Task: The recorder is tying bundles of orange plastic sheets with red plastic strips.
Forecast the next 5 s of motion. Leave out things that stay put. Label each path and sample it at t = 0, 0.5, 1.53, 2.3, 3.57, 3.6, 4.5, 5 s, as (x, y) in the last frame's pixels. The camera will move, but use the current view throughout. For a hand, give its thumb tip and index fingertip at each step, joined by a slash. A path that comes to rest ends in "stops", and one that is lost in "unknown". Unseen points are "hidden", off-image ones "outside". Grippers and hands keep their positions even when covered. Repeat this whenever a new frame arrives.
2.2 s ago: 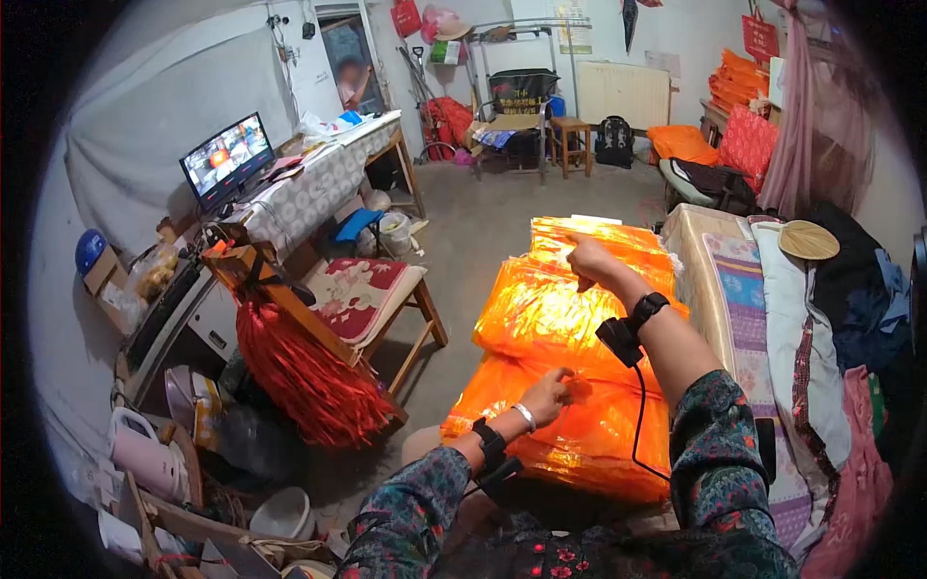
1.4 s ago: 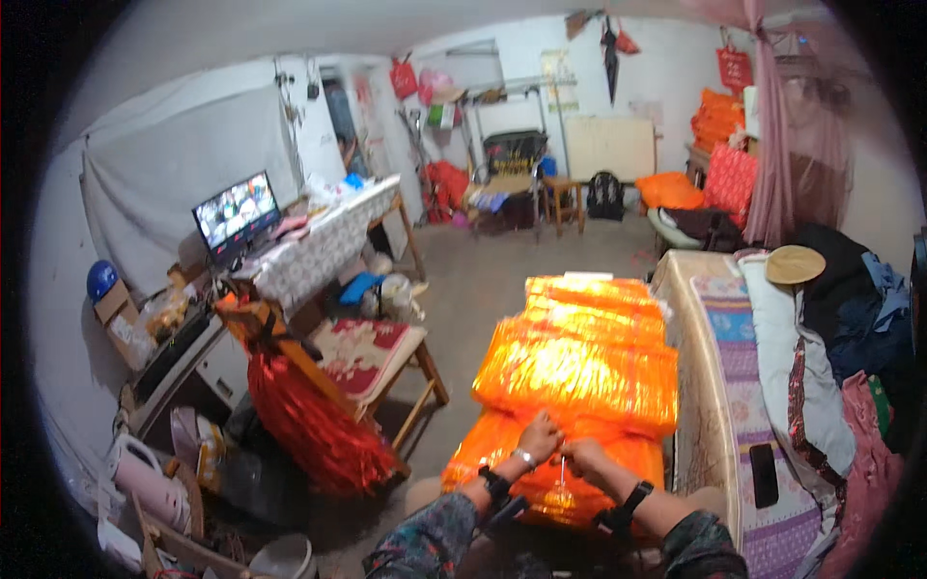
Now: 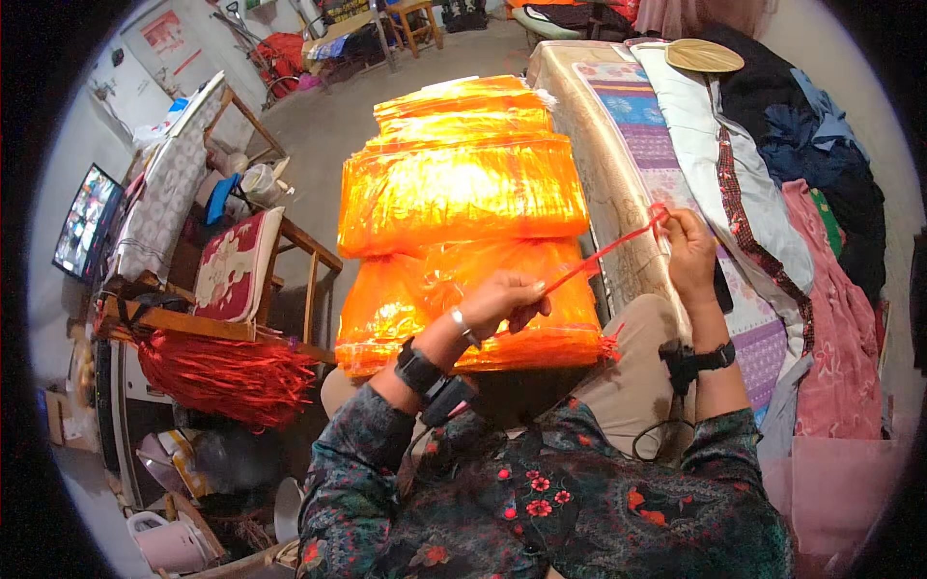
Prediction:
red plastic strip: (601, 255) (523, 312) (491, 339) (487, 367) (485, 390) (488, 393) (487, 373) (503, 382)
left hand: (546, 288)/(536, 310) (515, 339)/(512, 360) (486, 321)/(499, 335) (489, 339)/(512, 355) (489, 365)/(495, 363) (488, 370)/(495, 364) (464, 341)/(460, 342) (490, 346)/(478, 346)
right hand: (670, 217)/(663, 219) (527, 291)/(517, 302) (510, 320)/(513, 315) (488, 298)/(492, 291) (479, 361)/(487, 361) (479, 360)/(488, 359) (483, 328)/(488, 334) (499, 330)/(508, 336)

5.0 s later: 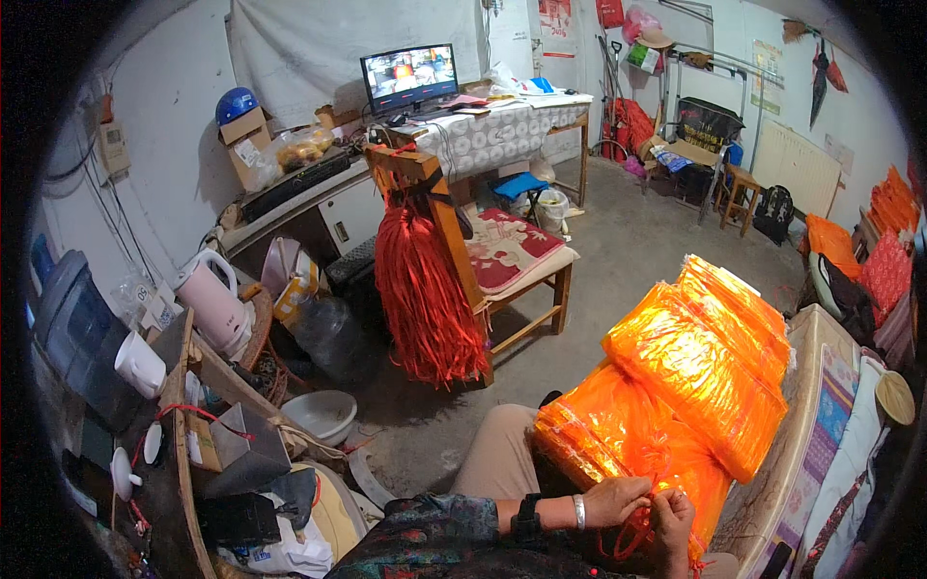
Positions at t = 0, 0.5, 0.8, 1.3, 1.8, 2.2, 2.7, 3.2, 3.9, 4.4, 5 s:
red plastic strip: (634, 530) (626, 529) (621, 533) (624, 537) (649, 533) (655, 472) (699, 456) (581, 387) (535, 415) hidden hidden
orange plastic sheet: (634, 437) (634, 437) (634, 437) (634, 437) (634, 437) (631, 441) (651, 447) (645, 440) (636, 441) (639, 456) (641, 451)
left hand: (647, 502)/(639, 494) (640, 496)/(645, 494) (640, 495)/(643, 490) (650, 504)/(645, 503) (637, 457)/(631, 463) (643, 434)/(644, 439) (653, 424)/(642, 421) (505, 336)/(502, 351) (630, 423)/(614, 403) (566, 376)/(571, 375) (534, 376)/(534, 374)
right hand: (658, 497)/(658, 505) (647, 498)/(647, 504) (651, 495)/(649, 502) (658, 503)/(657, 514) (705, 483)/(710, 480) (656, 437)/(668, 441) (706, 435)/(708, 444) (731, 444)/(727, 445) (661, 445)/(681, 444) (727, 536)/(732, 540) (765, 546)/(765, 543)

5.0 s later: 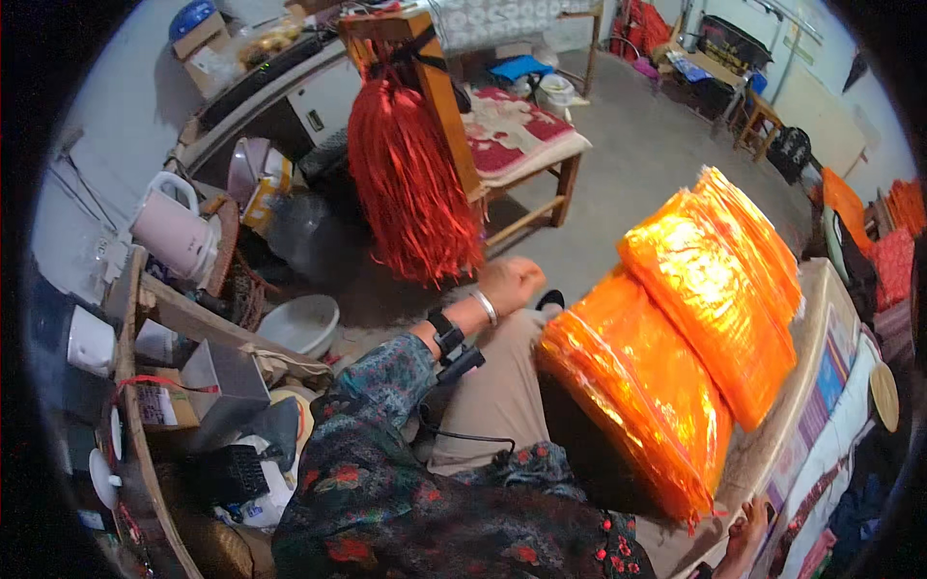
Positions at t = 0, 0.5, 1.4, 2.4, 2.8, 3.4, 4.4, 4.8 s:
red plastic strip: hidden hidden (513, 358) (541, 423) (545, 425) (541, 418) (529, 422) (536, 425)
metal threading needle: hidden hidden hidden (699, 429) (685, 435) (663, 439) (663, 449) (711, 480)
left hand: (538, 278)/(537, 275) (418, 194)/(417, 193) (645, 395)/(646, 415) (648, 451)/(640, 463) (661, 444)/(658, 451) (659, 433)/(662, 434) (662, 442)/(664, 448) (649, 412)/(653, 419)
right hand: (755, 502)/(755, 498) (747, 467)/(747, 456) (603, 451)/(594, 456) (686, 443)/(677, 434) (670, 441)/(667, 444) (660, 454)/(650, 446) (662, 463)/(661, 446) (709, 504)/(706, 458)

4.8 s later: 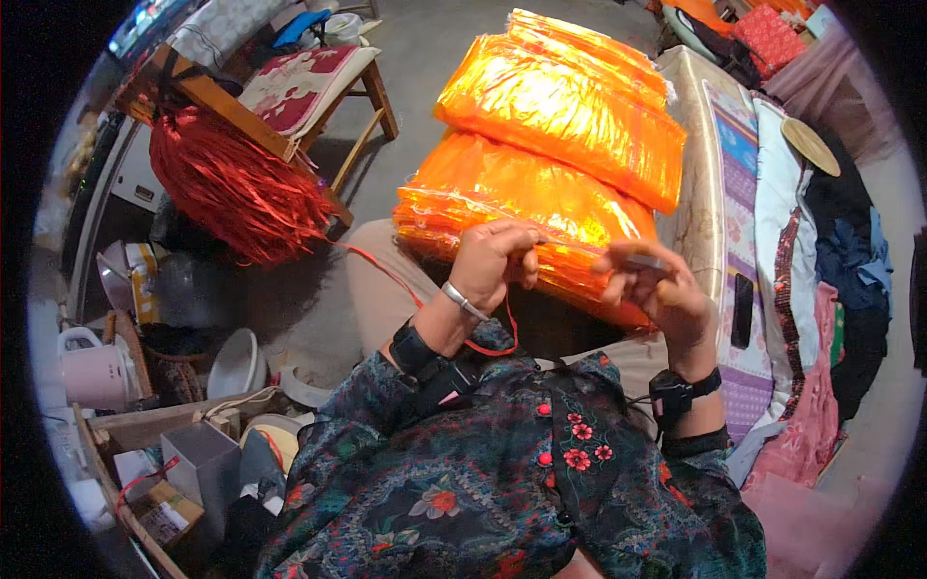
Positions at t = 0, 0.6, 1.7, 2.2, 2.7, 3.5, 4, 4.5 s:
red plastic strip: (420, 304) (516, 250) (692, 247) (675, 293) (675, 293) (675, 294) (676, 276) (665, 267)
metal threading needle: (637, 263) hidden (684, 250) hidden hidden (650, 265) (615, 248) (631, 245)
orange plastic sheet: hidden hidden (564, 207) (547, 209) (544, 218) (562, 213) stops
left hand: (533, 233)/(543, 238) (511, 159)/(510, 166) (540, 246)/(547, 240) (543, 256)/(542, 252) (431, 187)/(423, 194) (631, 258)/(631, 239) (607, 226)/(614, 237) (612, 228)/(614, 227)
right hand: (652, 289)/(618, 244) (714, 242)/(705, 239) (705, 251)/(702, 244) (594, 218)/(596, 219) (662, 278)/(663, 260) (666, 279)/(673, 282) (633, 279)/(624, 270) (651, 255)/(647, 235)

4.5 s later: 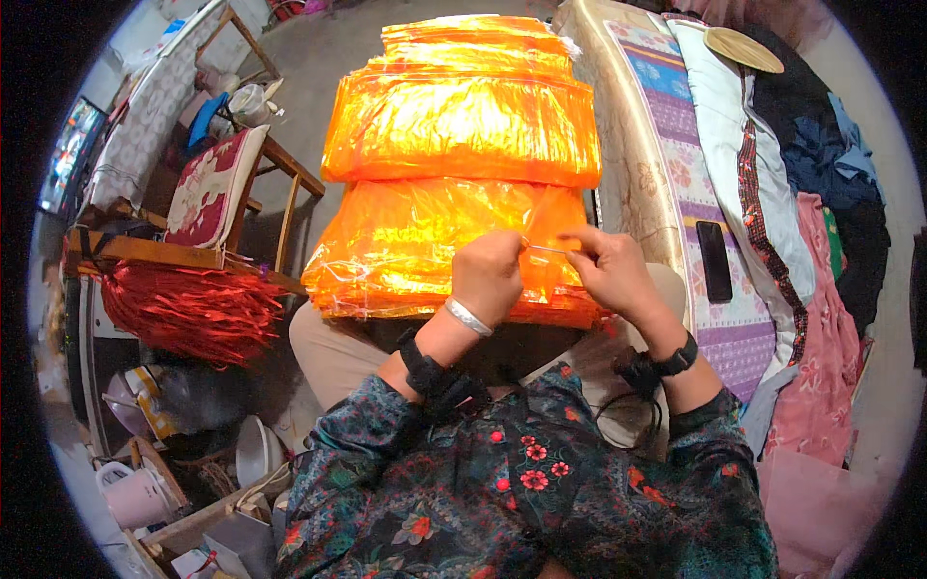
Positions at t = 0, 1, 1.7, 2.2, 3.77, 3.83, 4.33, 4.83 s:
red plastic strip: (597, 261) hidden hidden (437, 221) (438, 220) (440, 222) (440, 199) (437, 185)
metal threading needle: (550, 249) (470, 227) (417, 217) (411, 214) (415, 219) (417, 219) (421, 190) hidden
orange plastic sheet: (456, 243) (428, 236) (404, 232) (398, 234) (407, 238) (409, 239) (412, 225) (434, 222)
left hand: (516, 243)/(519, 241) (415, 261)/(411, 253) (396, 244)/(394, 242) (351, 258)/(347, 255) (378, 246)/(380, 223) (377, 246)/(377, 223) (406, 212)/(396, 199) (419, 235)/(414, 221)
right hand: (577, 252)/(567, 231) (521, 230)/(493, 220) (456, 224)/(426, 213) (437, 209)/(432, 218) (439, 204)/(426, 212) (438, 208)/(428, 214) (432, 199)/(421, 198) (435, 177)/(435, 178)

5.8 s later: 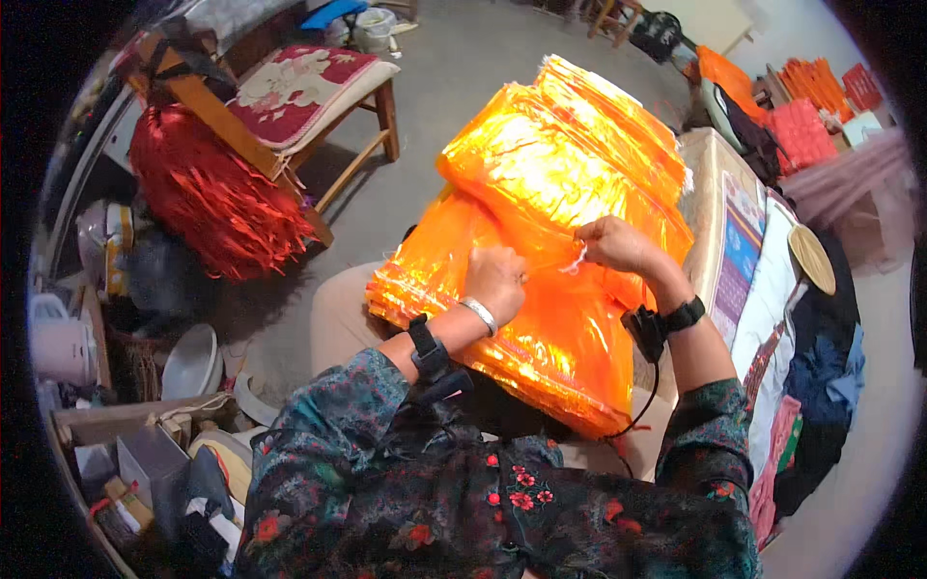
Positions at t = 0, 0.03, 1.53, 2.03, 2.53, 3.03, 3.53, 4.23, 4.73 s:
red plastic strip: (577, 261) (577, 256) hidden hidden (530, 388) (636, 313) (689, 372) (533, 408) (534, 406)
metal threading needle: hidden hidden hidden hidden (533, 479) hidden hidden (533, 384) hidden
orange plastic sheet: (536, 275) (537, 273) (534, 280) (519, 318) (528, 311) (527, 306) stops
left hand: (522, 280)/(518, 284) (519, 279)/(516, 283) (562, 284)/(570, 282) (568, 277)/(562, 259) (530, 262)/(518, 264) (531, 295)/(521, 285) (617, 352)/(597, 370) (557, 348)/(573, 370) (563, 370)/(554, 387)
right hand: (585, 257)/(580, 249) (583, 256)/(578, 250) (589, 250)/(569, 251) (561, 301)/(557, 305) (552, 500)/(552, 504) (659, 377)/(640, 376) (717, 400)/(716, 397) (538, 399)/(528, 412) (601, 361)/(585, 360)

